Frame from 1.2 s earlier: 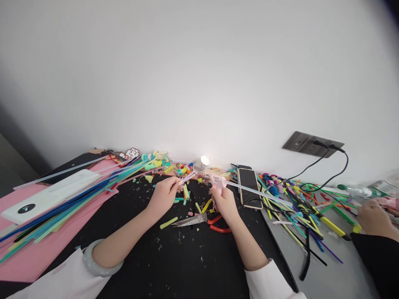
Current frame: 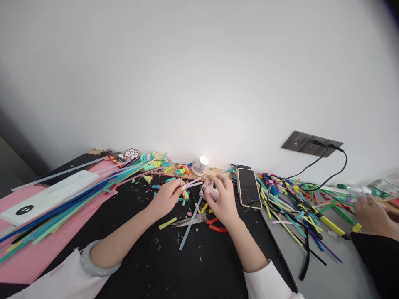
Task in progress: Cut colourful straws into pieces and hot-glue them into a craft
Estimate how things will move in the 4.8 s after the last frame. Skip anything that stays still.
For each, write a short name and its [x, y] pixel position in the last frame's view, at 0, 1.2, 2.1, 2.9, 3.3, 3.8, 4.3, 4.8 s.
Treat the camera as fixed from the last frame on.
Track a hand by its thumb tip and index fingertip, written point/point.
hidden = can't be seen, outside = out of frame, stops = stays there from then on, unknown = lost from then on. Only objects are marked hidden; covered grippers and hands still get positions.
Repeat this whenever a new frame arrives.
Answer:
folded lilac pipe cleaner piece: [192, 184] [194, 193] [194, 194] [195, 192] [195, 192] [195, 188] stops
left hand: [185, 186]/[183, 194] [188, 192]/[188, 199] [189, 193]/[191, 196] [187, 192]/[189, 196] stops
right hand: [209, 191]/[207, 177] [203, 192]/[199, 192] [203, 193]/[197, 194] [204, 191]/[199, 190] [204, 192]/[199, 190] [205, 192]/[203, 192] stops

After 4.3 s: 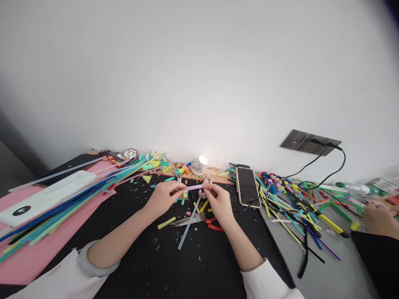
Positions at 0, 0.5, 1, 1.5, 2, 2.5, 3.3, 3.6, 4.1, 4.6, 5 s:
left hand: [186, 189]/[187, 192] [186, 189]/[188, 192] [185, 190]/[188, 193] [186, 190]/[188, 194] [187, 191]/[188, 195] [187, 191]/[190, 193] [185, 188]/[187, 192] [186, 190]/[188, 194] [188, 193]/[189, 191] [183, 186]/[180, 188] [181, 182]/[173, 190]
right hand: [204, 190]/[201, 189] [203, 188]/[201, 190] [203, 187]/[201, 192] [202, 188]/[202, 196] [203, 187]/[202, 197] [204, 187]/[204, 197] [203, 191]/[202, 185] [202, 192]/[197, 191] [201, 193]/[197, 194] stops

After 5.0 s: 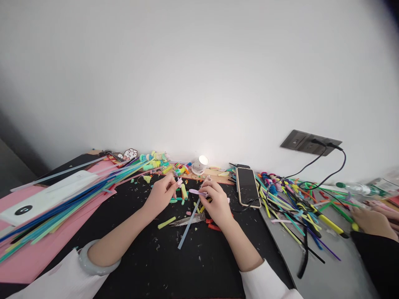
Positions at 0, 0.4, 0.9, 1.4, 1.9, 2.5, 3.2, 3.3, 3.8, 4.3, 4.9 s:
left hand: [181, 182]/[174, 190] [179, 180]/[170, 193] [181, 184]/[183, 179] [187, 193]/[191, 194] [187, 193]/[190, 196] [187, 194]/[190, 198] [186, 194]/[190, 197] [186, 194]/[190, 197] [186, 193]/[190, 197] [185, 191]/[188, 195] [184, 188]/[186, 191]
right hand: [202, 193]/[198, 194] [202, 193]/[198, 194] [202, 193]/[198, 195] [201, 195]/[197, 196] [200, 195]/[196, 197] [200, 195]/[197, 197] [201, 195]/[197, 193] [202, 194]/[198, 193] [202, 194]/[199, 196] [203, 193]/[198, 192] [204, 193]/[201, 185]

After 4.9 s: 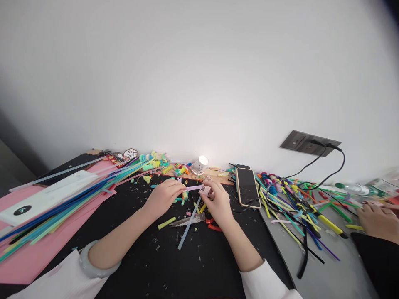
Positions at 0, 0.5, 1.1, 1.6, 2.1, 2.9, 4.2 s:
folded lilac pipe cleaner piece: [194, 188] [196, 187] [197, 189] [198, 191] [195, 195] [188, 204] [188, 206]
left hand: [184, 188]/[186, 191] [184, 188]/[187, 191] [186, 192]/[190, 194] [190, 198]/[191, 197] [184, 187]/[185, 194] [188, 197]/[188, 204] [189, 198]/[186, 205]
right hand: [204, 193]/[201, 185] [203, 187]/[200, 193] [205, 186]/[202, 194] [207, 187]/[205, 194] [203, 192]/[203, 199] [197, 202]/[199, 207] [195, 201]/[197, 206]

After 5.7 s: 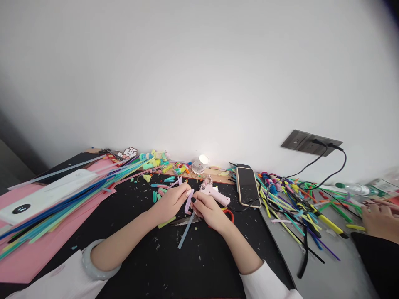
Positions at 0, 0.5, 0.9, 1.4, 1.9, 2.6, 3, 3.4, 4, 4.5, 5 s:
folded lilac pipe cleaner piece: [189, 202] [191, 200] [194, 197] [194, 197] [193, 195] [194, 192] [195, 190] [195, 191] [196, 190] [194, 189] [194, 200]
left hand: [190, 191]/[186, 199] [190, 191]/[187, 199] [192, 196]/[189, 203] [191, 196]/[188, 204] [191, 194]/[187, 202] [191, 192]/[188, 201] [192, 196]/[187, 204] [192, 196]/[186, 204] [193, 194]/[188, 203] [190, 190]/[185, 200] [192, 199]/[187, 208]
right hand: [191, 199]/[197, 208] [195, 199]/[200, 206] [197, 197]/[202, 203] [197, 197]/[202, 204] [196, 197]/[200, 204] [197, 198]/[200, 205] [197, 197]/[202, 204] [197, 198]/[201, 205] [197, 196]/[201, 203] [202, 188]/[202, 196] [200, 189]/[205, 198]

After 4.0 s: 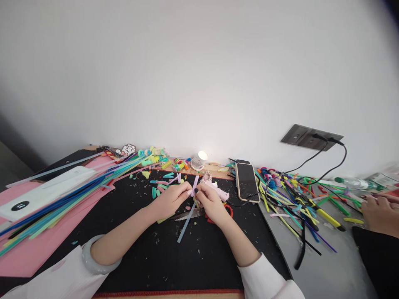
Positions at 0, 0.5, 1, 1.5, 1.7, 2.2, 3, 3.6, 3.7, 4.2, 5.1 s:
folded lilac pipe cleaner piece: [195, 186] [193, 184] [193, 196] [193, 194] [193, 193] [194, 188] [200, 183] [193, 187] [185, 194] [179, 202] [192, 193]
left hand: [191, 190]/[187, 199] [188, 186]/[184, 196] [191, 194]/[186, 204] [190, 192]/[186, 201] [190, 191]/[186, 200] [185, 183]/[181, 194] [174, 172]/[165, 185] [172, 170]/[168, 182] [173, 170]/[170, 183] [172, 169]/[167, 181] [150, 161]/[146, 172]
right hand: [196, 192]/[200, 199] [201, 183]/[201, 191] [198, 185]/[204, 194] [201, 188]/[201, 185] [201, 188]/[201, 185] [203, 186]/[203, 181] [209, 184]/[208, 179] [200, 190]/[196, 187] [195, 193]/[191, 192] [189, 202]/[183, 203] [204, 194]/[196, 195]

